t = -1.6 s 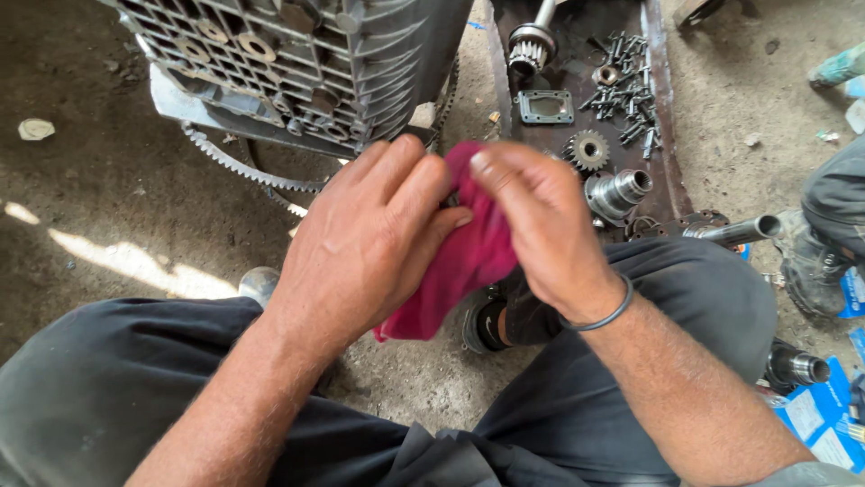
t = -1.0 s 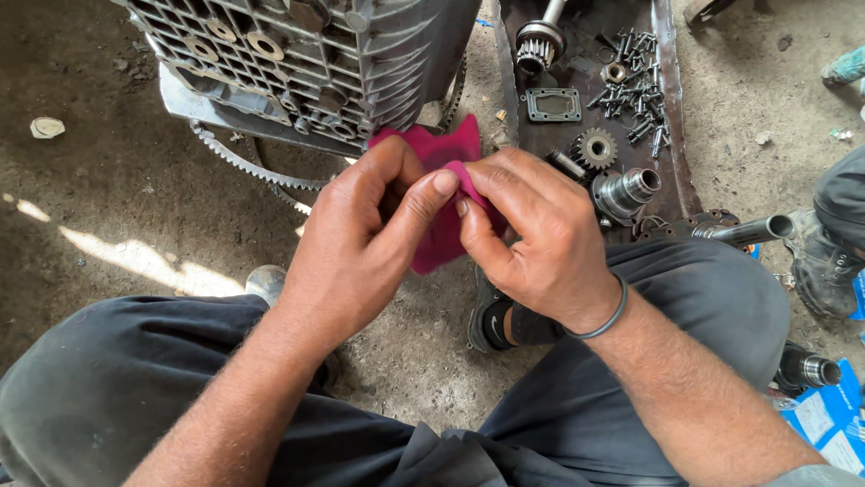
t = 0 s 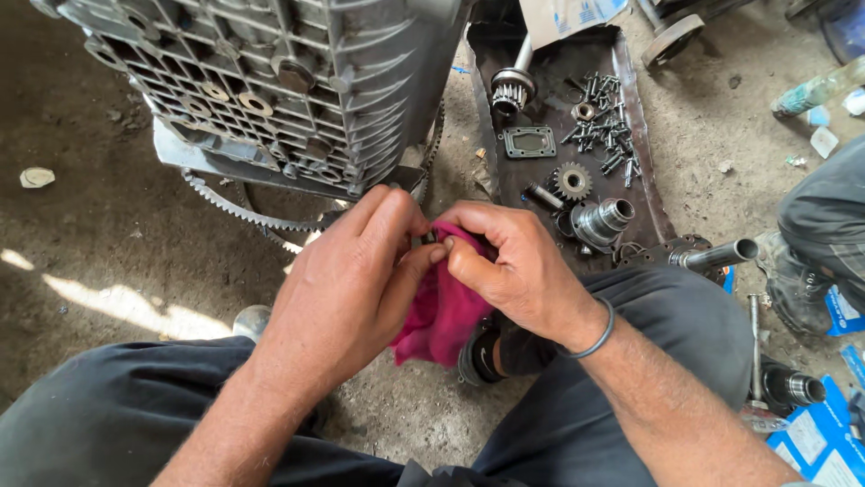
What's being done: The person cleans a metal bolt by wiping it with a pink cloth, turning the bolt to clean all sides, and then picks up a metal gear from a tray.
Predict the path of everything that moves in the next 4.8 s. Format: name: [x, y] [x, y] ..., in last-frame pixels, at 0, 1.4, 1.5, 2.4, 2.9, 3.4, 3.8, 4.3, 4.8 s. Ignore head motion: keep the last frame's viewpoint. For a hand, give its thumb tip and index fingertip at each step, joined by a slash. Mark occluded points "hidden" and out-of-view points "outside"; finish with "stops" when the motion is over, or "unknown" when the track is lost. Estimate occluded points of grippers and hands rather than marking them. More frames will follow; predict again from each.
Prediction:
left hand: [436, 256]/[407, 238] [438, 258]/[430, 231] [438, 256]/[430, 234] [437, 235]/[421, 241] [430, 228]/[411, 231] [436, 258]/[425, 236] [429, 237]/[422, 262] [435, 261]/[424, 235] [428, 238]/[418, 247]
right hand: [453, 249]/[446, 249] [458, 249]/[463, 237] [457, 248]/[462, 237] [457, 246]/[456, 228] [455, 250]/[457, 238] [458, 251]/[465, 241] [452, 257]/[447, 235] [460, 251]/[460, 244] [447, 247]/[449, 233]

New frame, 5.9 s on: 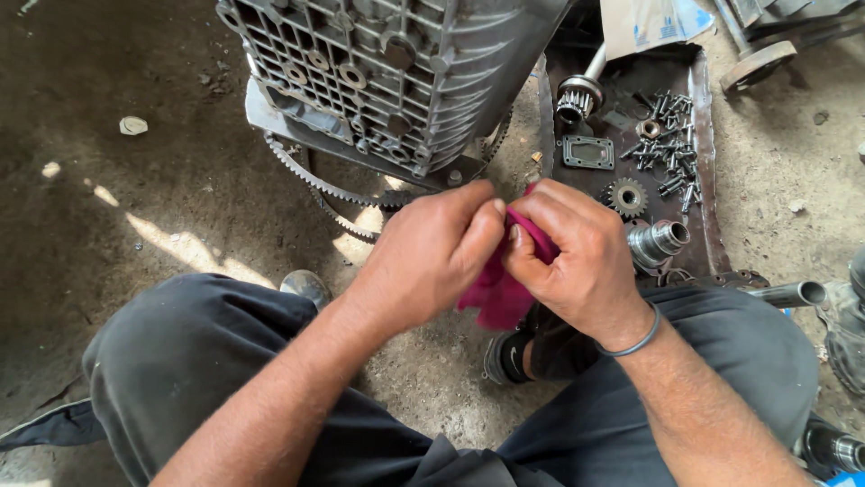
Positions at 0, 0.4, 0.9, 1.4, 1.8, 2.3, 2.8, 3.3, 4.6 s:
pink cloth: [500, 277] [503, 281] [498, 285] [507, 287] [496, 258] [503, 229] [497, 247] [498, 268] [517, 233]
metal bolt: hidden hidden hidden [507, 212] [498, 212] [484, 188] [492, 208] hidden [518, 190]
left hand: [497, 208]/[485, 222] [500, 215]/[487, 198] [498, 201]/[482, 231] [502, 225]/[489, 206] [490, 182]/[479, 241] [462, 160]/[444, 227] [483, 177]/[471, 238] [521, 210]/[494, 217] [506, 206]/[491, 183]
right hand: [513, 231]/[518, 215] [518, 227]/[525, 220] [515, 232]/[517, 218] [524, 229]/[525, 219] [520, 219]/[519, 203] [560, 191]/[547, 172] [516, 216]/[519, 188] [529, 218]/[519, 195] [560, 196]/[536, 172]

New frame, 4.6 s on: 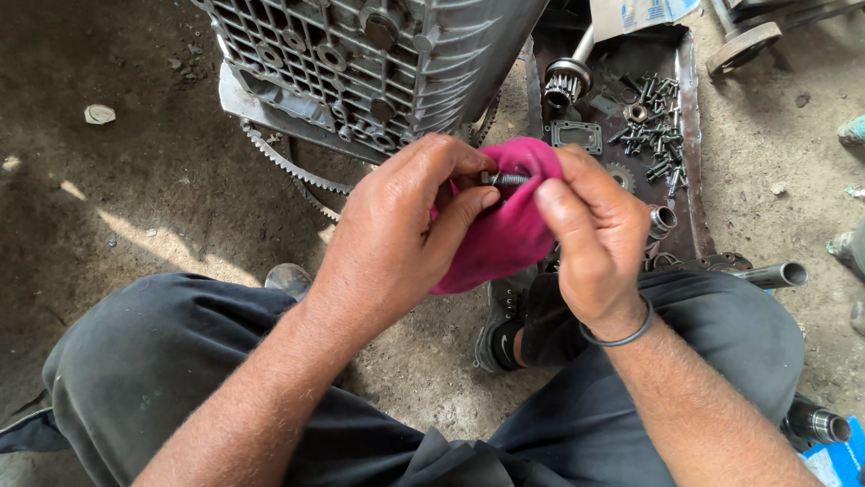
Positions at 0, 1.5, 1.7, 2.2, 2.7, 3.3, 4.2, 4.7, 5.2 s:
pink cloth: [503, 223] [490, 237] [492, 244] [495, 250] [489, 241] [496, 247] [496, 237] [501, 243] [494, 244]
metal bolt: [503, 179] hidden hidden hidden [500, 189] [500, 194] stops
left hand: [491, 195]/[475, 171] [495, 193]/[479, 197] [504, 201]/[481, 193] [490, 212]/[491, 190] [493, 195]/[483, 194] [500, 210]/[478, 186] [492, 194]/[483, 224] [486, 213]/[483, 183] [487, 187]/[479, 215]
right hand: [546, 184]/[521, 159] [513, 205]/[516, 177] [515, 210]/[513, 177] [515, 202]/[504, 175] [514, 201]/[516, 174] [519, 202]/[509, 176] [518, 202]/[525, 171] [522, 202]/[515, 170] [516, 205]/[514, 175]

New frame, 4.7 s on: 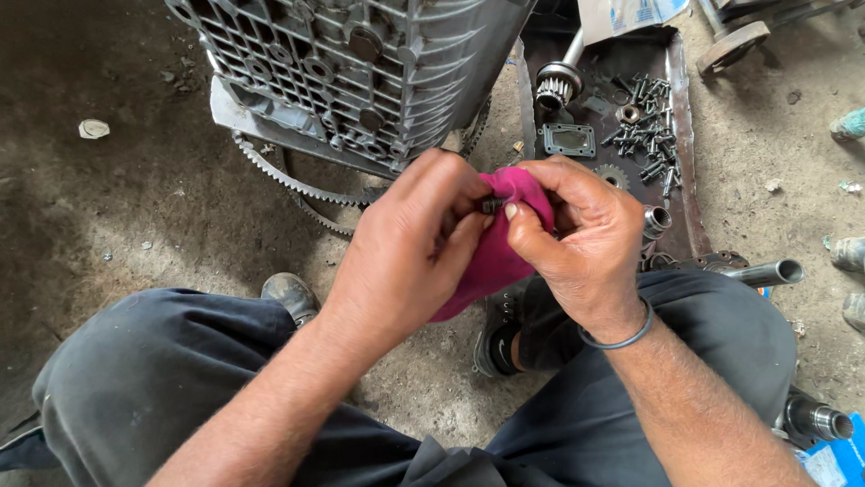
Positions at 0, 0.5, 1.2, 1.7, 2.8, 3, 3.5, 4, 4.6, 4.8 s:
pink cloth: [495, 250] [487, 251] [495, 253] [489, 251] [503, 211] [498, 223] [491, 236] [488, 233] [488, 242] [484, 247]
metal bolt: [492, 206] [490, 207] [491, 206] [495, 203] [484, 181] [486, 185] [493, 195] [493, 197] stops
left hand: [478, 221]/[474, 192] [478, 196]/[472, 223] [482, 220]/[468, 198] [487, 207]/[471, 221] [464, 204]/[458, 187] [466, 204]/[457, 179] [468, 215]/[467, 178] [481, 200]/[464, 213] [489, 212]/[467, 215] [486, 211]/[463, 215]
right hand: [514, 209]/[507, 177] [509, 212]/[506, 183] [511, 210]/[504, 179] [512, 210]/[507, 177] [549, 176]/[541, 150] [543, 184]/[525, 153] [516, 206]/[510, 173] [510, 209]/[514, 174] [510, 211]/[509, 180] [505, 214]/[503, 185]

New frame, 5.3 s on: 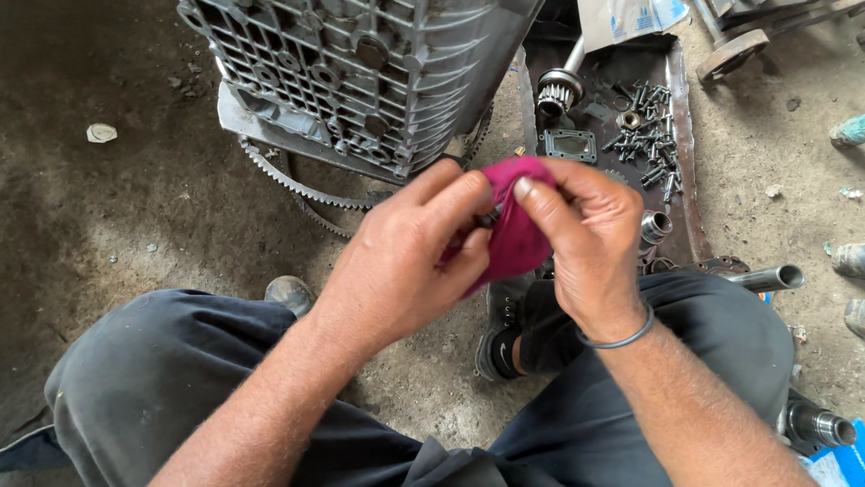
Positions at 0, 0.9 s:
pink cloth: [511, 230] [481, 220]
metal bolt: [491, 215] [452, 182]
left hand: [485, 237]/[479, 206] [440, 199]/[427, 199]
right hand: [526, 188]/[518, 168] [563, 161]/[518, 167]

